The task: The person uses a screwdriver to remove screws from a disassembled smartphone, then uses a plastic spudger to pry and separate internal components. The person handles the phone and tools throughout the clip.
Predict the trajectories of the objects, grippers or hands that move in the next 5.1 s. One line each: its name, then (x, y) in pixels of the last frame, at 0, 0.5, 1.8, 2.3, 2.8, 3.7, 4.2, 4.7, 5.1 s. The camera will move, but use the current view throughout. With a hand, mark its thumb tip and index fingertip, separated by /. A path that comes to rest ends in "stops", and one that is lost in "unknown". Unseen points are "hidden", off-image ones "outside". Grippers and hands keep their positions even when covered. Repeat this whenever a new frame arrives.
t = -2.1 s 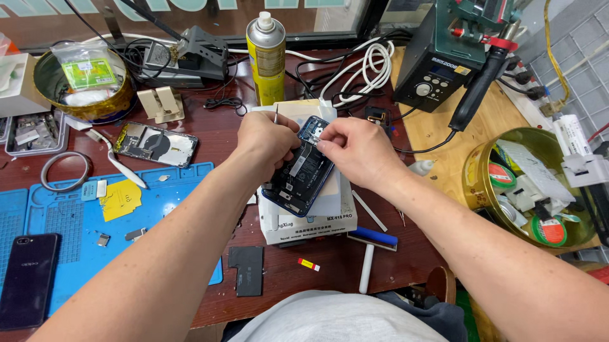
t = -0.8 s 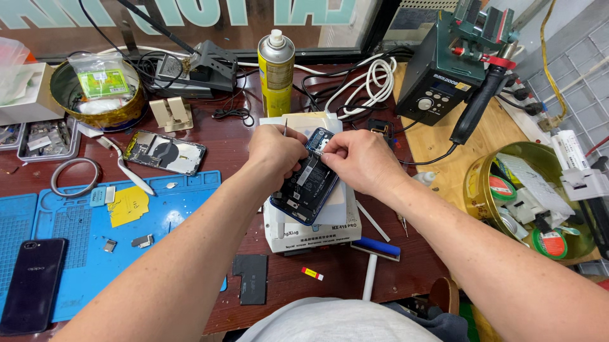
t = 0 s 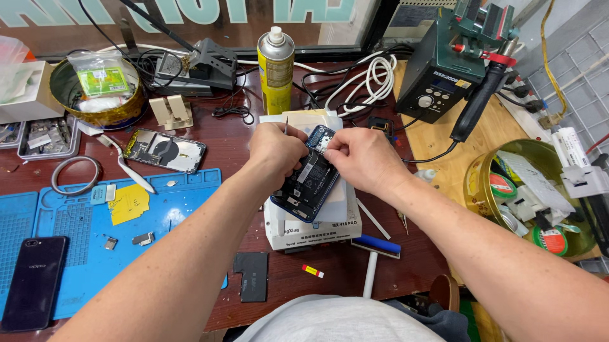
opened dark blue smartphone: (308, 176) (309, 175) (310, 173) (315, 172) (321, 170) (331, 163) (330, 163) (319, 167) (317, 169)
curved metal tweezers: hidden hidden hidden (346, 121) (338, 134) (335, 135) (333, 129) (331, 122) (322, 122)
left hand: (306, 150)/(305, 142) (306, 151)/(304, 143) (307, 152)/(304, 144) (305, 147)/(305, 145) (313, 146)/(309, 135) (313, 141)/(303, 139) (314, 139)/(304, 137) (310, 153)/(300, 140) (314, 155)/(301, 147)
right hand: (327, 154)/(332, 153) (328, 153)/(333, 151) (324, 153)/(328, 151) (344, 131)/(342, 126) (345, 138)/(337, 130) (338, 140)/(333, 135) (339, 137)/(334, 131) (338, 126)/(331, 117) (331, 123)/(324, 117)

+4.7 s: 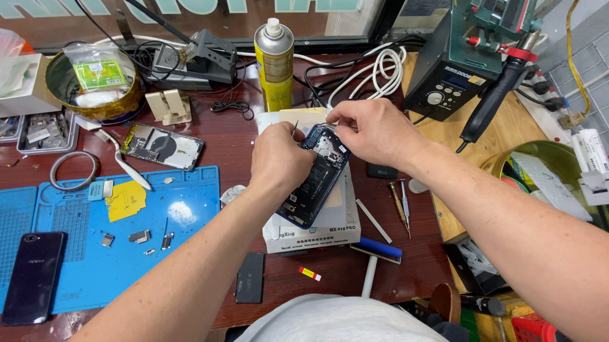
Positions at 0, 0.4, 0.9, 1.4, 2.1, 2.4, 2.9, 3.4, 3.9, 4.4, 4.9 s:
gray metal precision screwdriver: (294, 129) (293, 129) (295, 128) (299, 126) (276, 148) (334, 159) (364, 156) (364, 109) (353, 114) (340, 110) (336, 108)
curved metal tweezers: (331, 125) (321, 126) (380, 154) (387, 204) (389, 217) stops
left hand: (310, 156)/(299, 142) (313, 158)/(300, 149) (314, 155)/(300, 148) (315, 152)/(301, 143) (263, 81)/(291, 102) (293, 122)/(319, 129) (321, 163)/(328, 170) (315, 158)/(311, 152) (314, 166)/(311, 158) stops
right hand: (339, 128)/(332, 118) (332, 126)/(325, 119) (382, 161)/(383, 150) (384, 204)/(387, 192) (385, 157)/(380, 158) (351, 142)/(340, 144) (379, 147)/(375, 142) (354, 111)/(365, 85) (345, 113)/(351, 90) (328, 125)/(330, 90) (325, 108)/(322, 88)

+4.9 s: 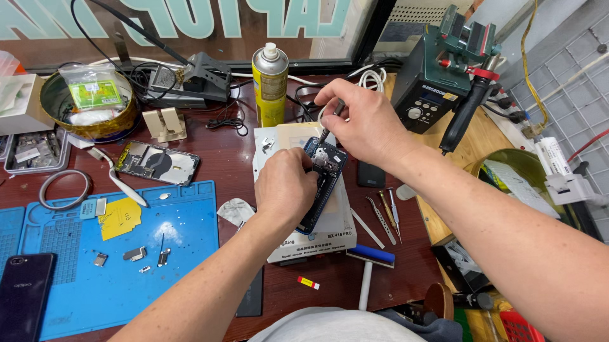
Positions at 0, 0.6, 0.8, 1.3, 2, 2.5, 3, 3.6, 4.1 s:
gray metal precision screwdriver: (333, 120) (330, 119) (332, 117) (349, 116) (344, 122) (339, 119) (340, 120) (364, 123) (363, 125)
right hand: (323, 120)/(320, 101) (326, 122)/(312, 109) (330, 121)/(311, 105) (346, 117)/(336, 97) (332, 122)/(333, 107) (336, 122)/(326, 106) (337, 121)/(324, 114) (364, 122)/(351, 103) (363, 125)/(352, 108)

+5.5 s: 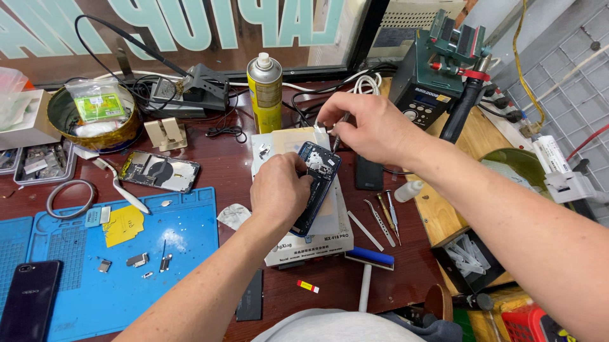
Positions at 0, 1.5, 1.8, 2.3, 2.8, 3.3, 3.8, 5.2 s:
gray metal precision screwdriver: (341, 128) (349, 129) (360, 133) (359, 139) (330, 134) (321, 134) (310, 128) (344, 120)
left hand: (309, 179)/(302, 170) (306, 181)/(296, 170) (302, 184)/(292, 164) (302, 185)/(289, 159) (302, 184)/(290, 159) (302, 187)/(289, 162) (299, 186)/(289, 161) (299, 174)/(295, 150)
right hand: (337, 128)/(321, 119) (344, 130)/(333, 121) (359, 129)/(350, 119) (357, 132)/(350, 120) (320, 130)/(317, 118) (311, 134)/(303, 123) (309, 129)/(297, 116) (343, 109)/(344, 99)

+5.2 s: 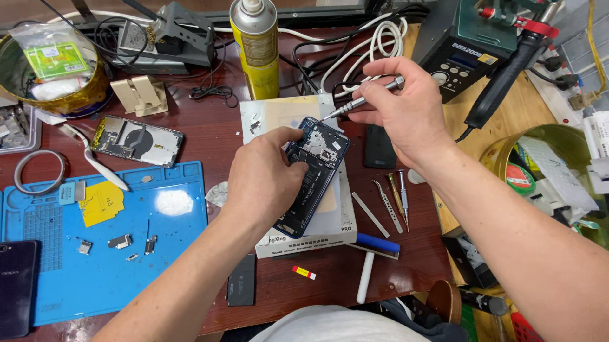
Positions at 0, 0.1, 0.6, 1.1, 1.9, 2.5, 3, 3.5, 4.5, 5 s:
opened dark blue smartphone: (311, 178) (313, 179) (309, 182) (317, 177) (316, 164) (313, 167) (308, 168) (304, 170) (297, 172) (297, 173)
gray metal precision screwdriver: (362, 100) (367, 101) (404, 165) (397, 186) (410, 179) (409, 183) (410, 182) (408, 178) (364, 148) (362, 151)
left hand: (302, 168)/(298, 135) (303, 168)/(288, 130) (305, 173)/(287, 131) (308, 160)/(298, 131) (322, 193)/(297, 154) (323, 189)/(299, 165) (316, 196)/(303, 194) (313, 196)/(303, 187) (316, 203)/(308, 189) (315, 204)/(310, 188)
right hand: (362, 85)/(364, 71) (366, 85)/(367, 74) (406, 163)/(408, 160) (390, 193)/(398, 189) (401, 197)/(405, 189) (389, 201)/(396, 197) (388, 202)/(393, 193) (390, 196)/(399, 193) (362, 144)/(359, 123) (363, 149)/(358, 123)

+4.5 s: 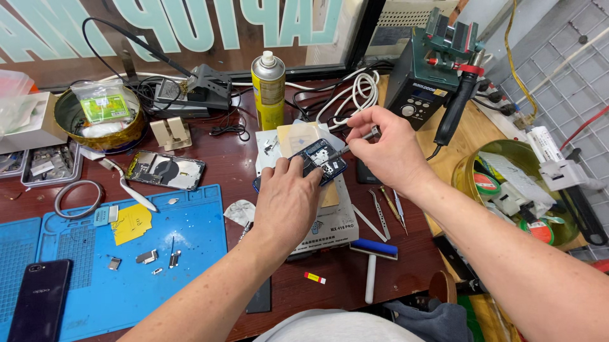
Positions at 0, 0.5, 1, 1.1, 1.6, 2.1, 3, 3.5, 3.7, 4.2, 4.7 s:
opened dark blue smartphone: (306, 166) (306, 167) (305, 167) (305, 167) (312, 176) (311, 183) (311, 176) (313, 177) (313, 176) (313, 173) (317, 172)
gray metal precision screwdriver: (356, 143) (355, 145) (346, 138) (341, 135) hidden hidden hidden (335, 130) (343, 127) (398, 196) (383, 211)
left hand: (323, 188)/(315, 180) (322, 190)/(317, 179) (320, 189)/(317, 179) (318, 190)/(318, 178) (299, 164)/(304, 158) (312, 166)/(314, 160) (314, 173)/(313, 161) (317, 173)/(315, 162) (316, 172)/(314, 162) (312, 164)/(311, 155) (314, 169)/(308, 150)
right hand: (355, 139)/(351, 125) (355, 143)/(350, 125) (343, 136)/(339, 124) (336, 132)/(331, 121) (316, 141)/(301, 129) (318, 138)/(300, 139) (323, 136)/(312, 126) (335, 140)/(312, 130) (339, 131)/(328, 118) (401, 197)/(404, 195) (381, 208)/(387, 204)

